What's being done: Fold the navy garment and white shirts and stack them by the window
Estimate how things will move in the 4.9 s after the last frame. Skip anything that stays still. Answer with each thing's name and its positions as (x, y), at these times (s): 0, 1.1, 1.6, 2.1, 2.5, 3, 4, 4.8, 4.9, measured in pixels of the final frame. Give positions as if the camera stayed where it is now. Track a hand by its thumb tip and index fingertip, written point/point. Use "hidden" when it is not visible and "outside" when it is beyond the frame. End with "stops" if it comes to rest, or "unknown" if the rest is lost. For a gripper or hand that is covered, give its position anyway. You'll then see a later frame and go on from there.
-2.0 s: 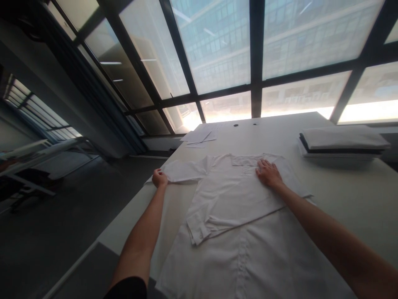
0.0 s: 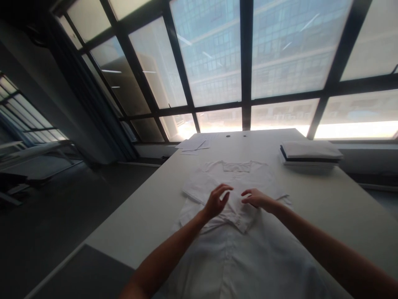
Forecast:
left hand: (228, 195)/(233, 193) (198, 184)/(198, 180) (203, 182)/(200, 178) unknown
right hand: (242, 202)/(241, 198) (285, 222)/(279, 219) (282, 210)/(278, 210) (272, 219)/(265, 215) (270, 216)/(265, 212) (272, 200)/(269, 196) (272, 226)/(265, 223) (271, 228)/(265, 227) (270, 228)/(265, 227)

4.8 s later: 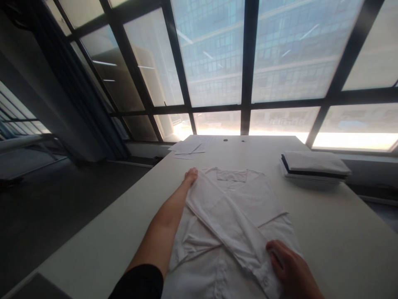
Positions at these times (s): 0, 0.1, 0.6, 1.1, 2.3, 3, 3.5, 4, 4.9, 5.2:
white long-sleeved shirt: (226, 233) (226, 233) (226, 233) (226, 233) (226, 235) (227, 246) (229, 244) (229, 243) (227, 240) (227, 238)
left hand: (198, 171)/(198, 168) (195, 169)/(198, 166) (196, 171)/(201, 170) (200, 167)/(202, 168) (218, 194)/(219, 186) outside/(280, 272) (272, 270)/(278, 263) (272, 293)/(281, 278) (266, 271)/(275, 261) (263, 263)/(267, 245)
right hand: (273, 256)/(266, 253) (273, 257)/(267, 254) (275, 257)/(274, 261) (277, 258)/(275, 262) (280, 254)/(271, 242) (299, 240)/(291, 236) (297, 237)/(289, 234) (286, 257)/(284, 255) (295, 259)/(291, 259) (296, 266)/(291, 266)

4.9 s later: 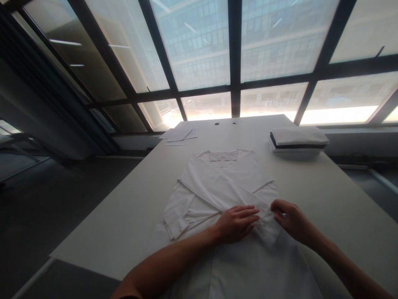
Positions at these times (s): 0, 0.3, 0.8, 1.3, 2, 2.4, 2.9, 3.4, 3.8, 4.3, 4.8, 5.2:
white long-sleeved shirt: (221, 209) (221, 209) (220, 209) (220, 210) (222, 208) (222, 209) (221, 208) (220, 209) (221, 208) (220, 207) (221, 208) (222, 201)
left hand: (254, 227)/(261, 219) (252, 223)/(255, 209) (253, 228)/(258, 214) (247, 217)/(256, 205) (244, 212)/(240, 193) (254, 239)/(265, 225) (231, 192)/(231, 179) (198, 166)/(195, 160) (201, 159)/(198, 155) (199, 157)/(199, 152) (210, 165)/(213, 160) (195, 163)/(195, 158)
right hand: (277, 216)/(274, 216) (278, 221)/(274, 222) (261, 214)/(254, 200) (246, 222)/(247, 201) (250, 220)/(251, 203) (268, 206)/(260, 197) (255, 216)/(249, 202) (255, 217)/(249, 202) (254, 218)/(249, 203) (257, 218)/(248, 203) (257, 232)/(238, 215) (252, 209)/(239, 200)

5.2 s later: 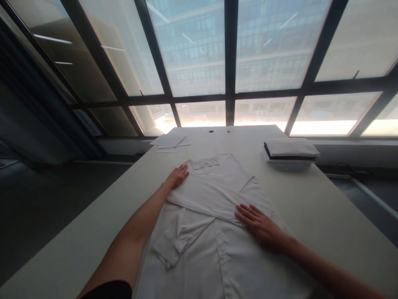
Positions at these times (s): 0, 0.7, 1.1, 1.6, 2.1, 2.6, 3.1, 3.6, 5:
white long-sleeved shirt: (216, 216) (210, 202) (211, 203) (209, 201) (212, 199) (214, 201) (220, 206) (216, 206) (212, 207)
left hand: (187, 173)/(188, 167) (161, 196)/(156, 188) (179, 204)/(182, 193) (182, 212)/(179, 200) (210, 203)/(212, 191) (217, 208)/(216, 194) (225, 201)/(224, 192) stops
right hand: (248, 226)/(234, 215) (227, 216)/(222, 201) (223, 236)/(219, 216) (240, 212)/(230, 202) (225, 193)/(230, 182) (252, 193)/(254, 182) (260, 195)/(260, 184) (214, 188)/(210, 182) (230, 189)/(230, 180)

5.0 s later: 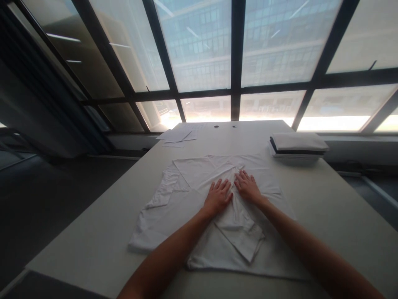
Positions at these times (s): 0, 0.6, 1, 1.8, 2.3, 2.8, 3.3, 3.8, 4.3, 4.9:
left hand: (232, 194)/(232, 183) (231, 194)/(232, 184) (231, 195)/(232, 186) (232, 199)/(235, 191) (230, 200)/(234, 191) (229, 203)/(235, 193) (228, 203)/(234, 193) (230, 203)/(235, 192) (233, 202)/(236, 192) (234, 201)/(237, 190)
right hand: (235, 181)/(235, 173) (238, 187)/(237, 178) (239, 190)/(237, 180) (242, 193)/(239, 183) unknown

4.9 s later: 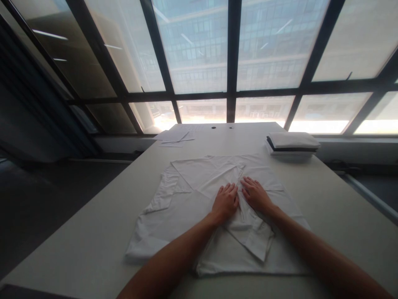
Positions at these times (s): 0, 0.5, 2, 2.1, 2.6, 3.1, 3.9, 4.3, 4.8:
right hand: (243, 190)/(240, 181) (243, 189)/(240, 181) (242, 188)/(238, 180) (241, 187)/(236, 180) (251, 180)/(250, 172) (257, 178)/(258, 172) stops

